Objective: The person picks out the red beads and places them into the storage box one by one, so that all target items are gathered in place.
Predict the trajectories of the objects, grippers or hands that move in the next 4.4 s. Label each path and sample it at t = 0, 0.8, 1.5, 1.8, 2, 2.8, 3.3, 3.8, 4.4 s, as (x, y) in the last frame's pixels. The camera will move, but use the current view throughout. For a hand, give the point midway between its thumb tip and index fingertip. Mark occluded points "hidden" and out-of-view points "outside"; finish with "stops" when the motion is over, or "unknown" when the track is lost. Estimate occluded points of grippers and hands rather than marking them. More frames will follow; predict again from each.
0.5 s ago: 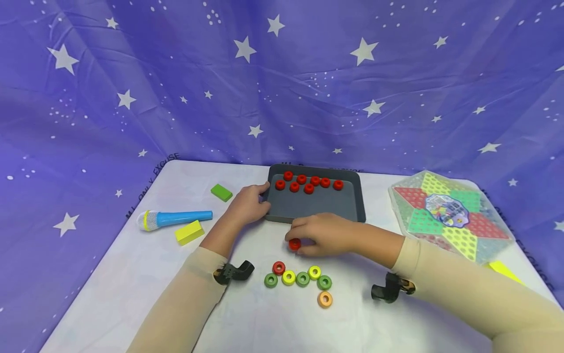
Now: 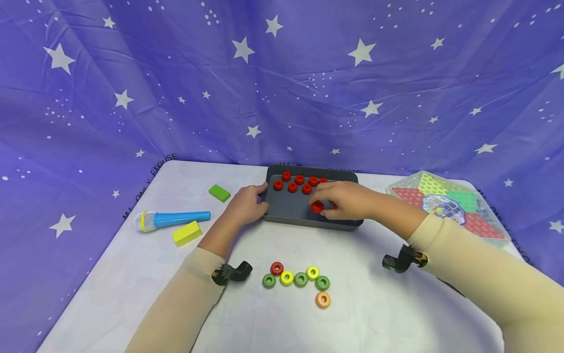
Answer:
red ring bead: (317, 207) (319, 188) stops
red ring bead: (277, 268) (277, 268) (277, 268) (277, 268) (277, 268) (276, 268) (290, 259) (317, 224) (334, 192)
right hand: (318, 212) (322, 192) (324, 192) (321, 189) (310, 214) (277, 273) (292, 265) (319, 229) (338, 195)

